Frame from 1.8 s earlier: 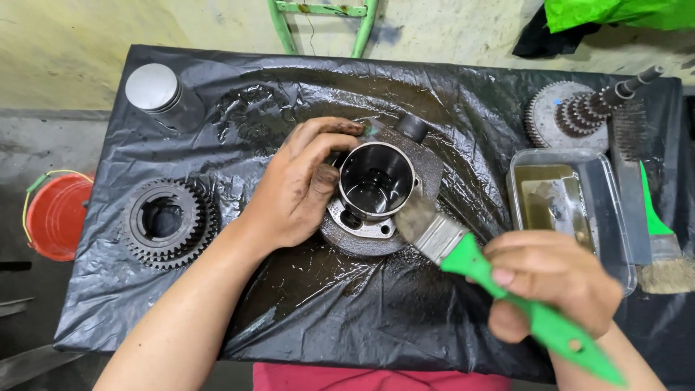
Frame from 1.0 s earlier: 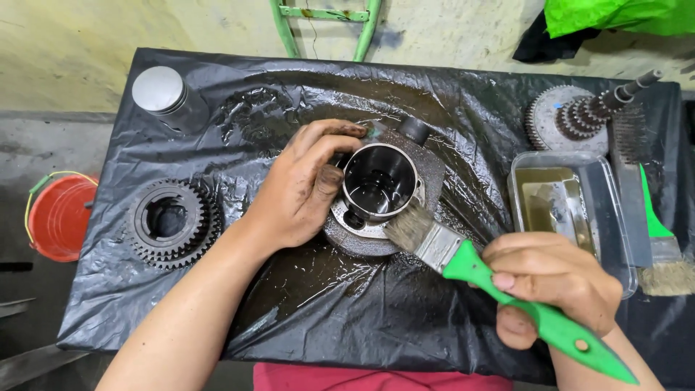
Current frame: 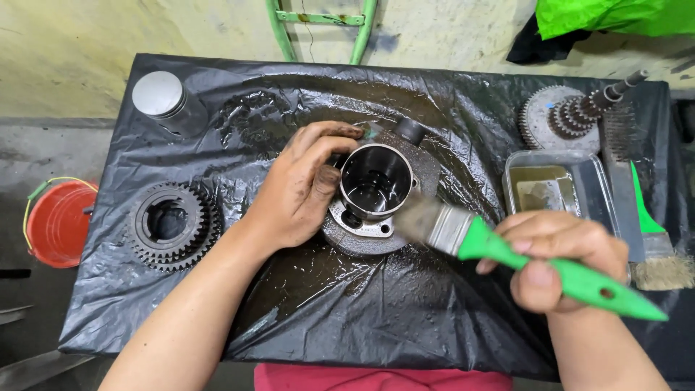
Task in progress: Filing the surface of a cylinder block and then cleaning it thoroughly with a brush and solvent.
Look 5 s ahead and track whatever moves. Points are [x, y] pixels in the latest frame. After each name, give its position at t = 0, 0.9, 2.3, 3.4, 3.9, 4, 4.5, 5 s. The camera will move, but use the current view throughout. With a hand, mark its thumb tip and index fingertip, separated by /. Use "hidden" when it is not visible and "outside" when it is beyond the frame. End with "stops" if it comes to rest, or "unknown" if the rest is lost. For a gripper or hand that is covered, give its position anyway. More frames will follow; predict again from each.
green-handled paintbrush: [521, 258] [526, 258] [513, 280] [509, 281] [497, 283] [513, 261] [523, 250] [506, 282]
right hand: [528, 258]/[531, 249] [535, 250]/[537, 249] [526, 280]/[524, 267] [518, 280]/[518, 267] [506, 296]/[506, 272] [517, 270]/[514, 251] [528, 256]/[530, 244] [516, 280]/[513, 267]

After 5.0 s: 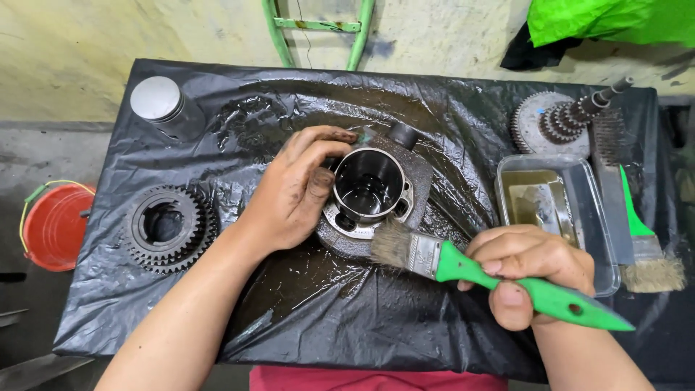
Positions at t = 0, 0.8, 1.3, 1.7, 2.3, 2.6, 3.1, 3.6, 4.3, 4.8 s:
green-handled paintbrush: [495, 281] [495, 271] [522, 243] [520, 242] [495, 271] [507, 256] [489, 284] [496, 271] [491, 277] [500, 268]
right hand: [504, 280]/[502, 267] [502, 268]/[497, 260] [523, 238]/[534, 235] [528, 238]/[536, 236] [504, 264]/[505, 255] [517, 250]/[521, 243] [493, 281]/[500, 273] [500, 270]/[508, 261] [500, 274]/[505, 264] [505, 270]/[512, 256]

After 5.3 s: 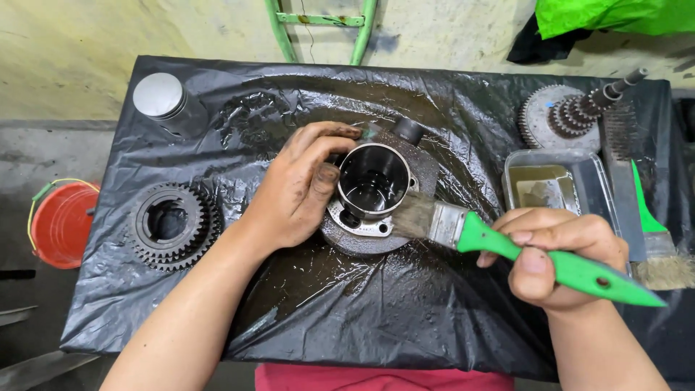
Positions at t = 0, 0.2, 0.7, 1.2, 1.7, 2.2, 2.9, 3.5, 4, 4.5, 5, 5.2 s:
green-handled paintbrush: [519, 252] [509, 278] [509, 278] [519, 262] [507, 280] [505, 280] [533, 242] [514, 266] [499, 285] [505, 275] [523, 255] [507, 270]
right hand: [519, 253]/[525, 246] [516, 276]/[521, 266] [515, 276]/[515, 267] [520, 269]/[509, 254] [514, 287]/[518, 272] [514, 279]/[520, 266] [534, 243]/[547, 238] [525, 259]/[530, 251] [512, 283]/[512, 273] [516, 273]/[514, 265] [527, 254]/[535, 247] [518, 263]/[520, 254]

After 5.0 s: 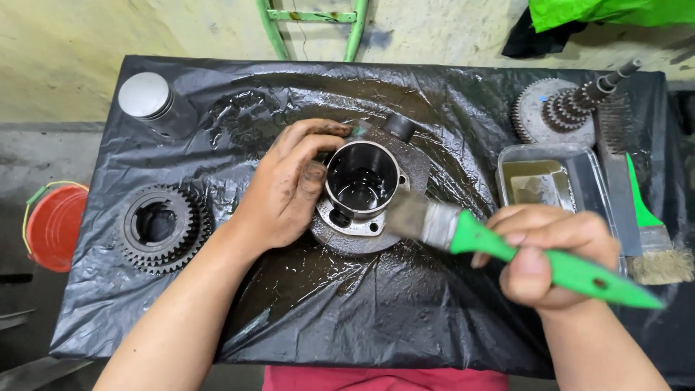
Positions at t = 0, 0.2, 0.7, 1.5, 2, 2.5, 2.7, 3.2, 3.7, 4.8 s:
green-handled paintbrush: [515, 252] [498, 268] [492, 278] [503, 263] [494, 274] [496, 274] [522, 243] [502, 267] [509, 252] [443, 242]
right hand: [519, 251]/[527, 244] [510, 260]/[512, 251] [500, 274]/[505, 264] [513, 261]/[515, 253] [505, 274]/[506, 262] [505, 275]/[507, 259] [523, 241]/[535, 232] [510, 260]/[508, 249] [512, 249]/[519, 241] [460, 248]/[477, 221]

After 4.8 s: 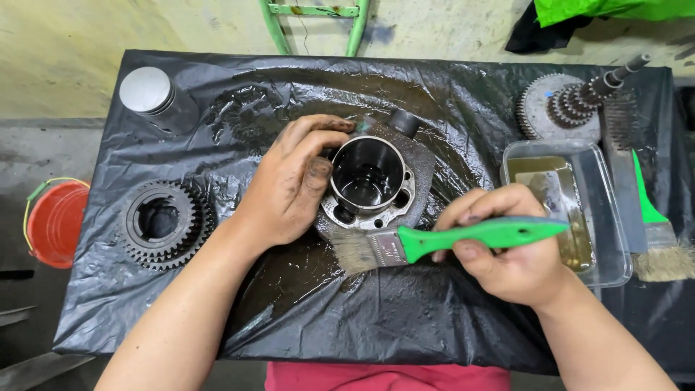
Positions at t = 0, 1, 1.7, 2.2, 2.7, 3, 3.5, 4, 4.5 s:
green-handled paintbrush: [447, 240] [538, 172] [483, 226] [477, 223] [527, 191] [498, 218] [534, 185] [553, 178] [541, 205]
right hand: [465, 246]/[482, 218] [558, 161]/[587, 148] [505, 219]/[534, 193] [497, 219]/[523, 196] [547, 179]/[569, 165] [527, 209]/[547, 186] [559, 170]/[585, 160] [585, 171]/[615, 164] [565, 192]/[588, 179]

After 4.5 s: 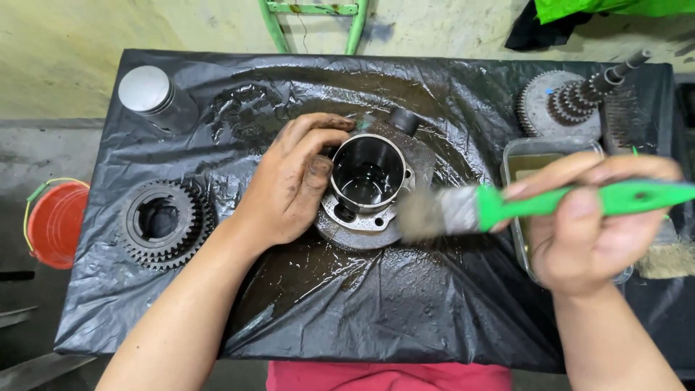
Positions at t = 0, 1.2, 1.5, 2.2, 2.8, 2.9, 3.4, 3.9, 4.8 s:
green-handled paintbrush: [543, 203] [551, 171] [517, 204] [545, 203] [495, 221] [526, 205] [538, 235] [462, 288] [490, 295]
right hand: [567, 190]/[590, 177] [581, 163]/[591, 156] [550, 195]/[562, 180] [585, 192]/[593, 179] [524, 221]/[539, 196] [549, 203]/[563, 183] [551, 244]/[594, 233] [484, 322]/[494, 293] [497, 334]/[485, 290]

